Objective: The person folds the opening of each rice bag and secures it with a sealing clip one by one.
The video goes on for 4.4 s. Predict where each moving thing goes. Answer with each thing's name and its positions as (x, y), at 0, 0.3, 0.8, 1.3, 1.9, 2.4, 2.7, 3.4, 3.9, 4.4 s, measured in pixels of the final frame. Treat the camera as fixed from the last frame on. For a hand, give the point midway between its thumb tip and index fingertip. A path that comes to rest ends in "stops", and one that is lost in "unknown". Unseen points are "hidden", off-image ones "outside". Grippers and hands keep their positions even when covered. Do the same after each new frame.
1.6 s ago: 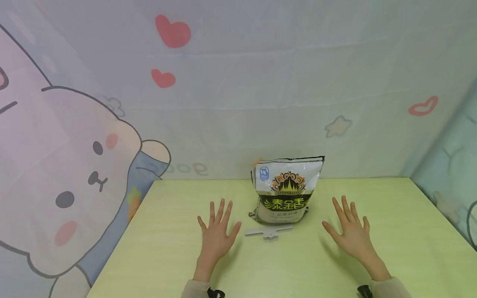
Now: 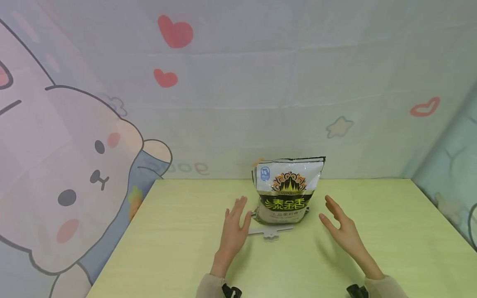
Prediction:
left hand: (246, 202) (247, 200) (250, 197) (248, 194) (249, 188) (250, 184) (253, 183) stops
right hand: (316, 201) (315, 199) (309, 194) (303, 191) (297, 185) (293, 180) (288, 175) (278, 168) (275, 163) (270, 161)

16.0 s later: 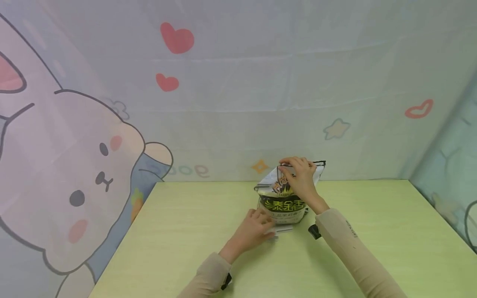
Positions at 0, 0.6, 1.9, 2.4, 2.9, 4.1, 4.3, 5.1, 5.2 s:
long metal sealing clip: (274, 232) (277, 231) (278, 237) (278, 236) (277, 238) (279, 225) (276, 219) (276, 212) (274, 210)
left hand: (271, 224) (272, 230) (271, 230) (271, 236) (271, 233) (273, 221) (273, 219) (271, 210) (269, 207)

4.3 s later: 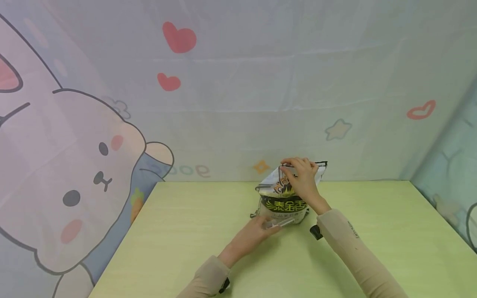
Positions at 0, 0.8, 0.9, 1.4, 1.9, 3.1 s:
long metal sealing clip: (275, 225) (274, 218) (273, 216) (264, 209) (254, 198) (247, 191)
left hand: (272, 225) (270, 216) (268, 213) (257, 203) (248, 195) (239, 187)

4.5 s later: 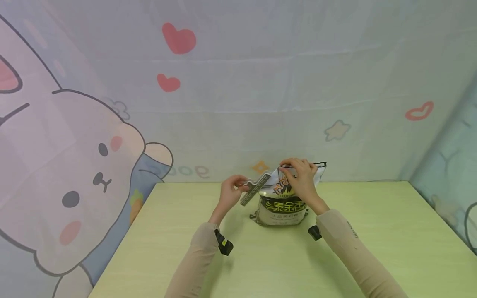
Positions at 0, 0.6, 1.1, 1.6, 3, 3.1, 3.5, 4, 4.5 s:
long metal sealing clip: (255, 188) (261, 183) (266, 179) stops
left hand: (246, 182) (253, 177) (256, 173) (258, 171) (253, 187) stops

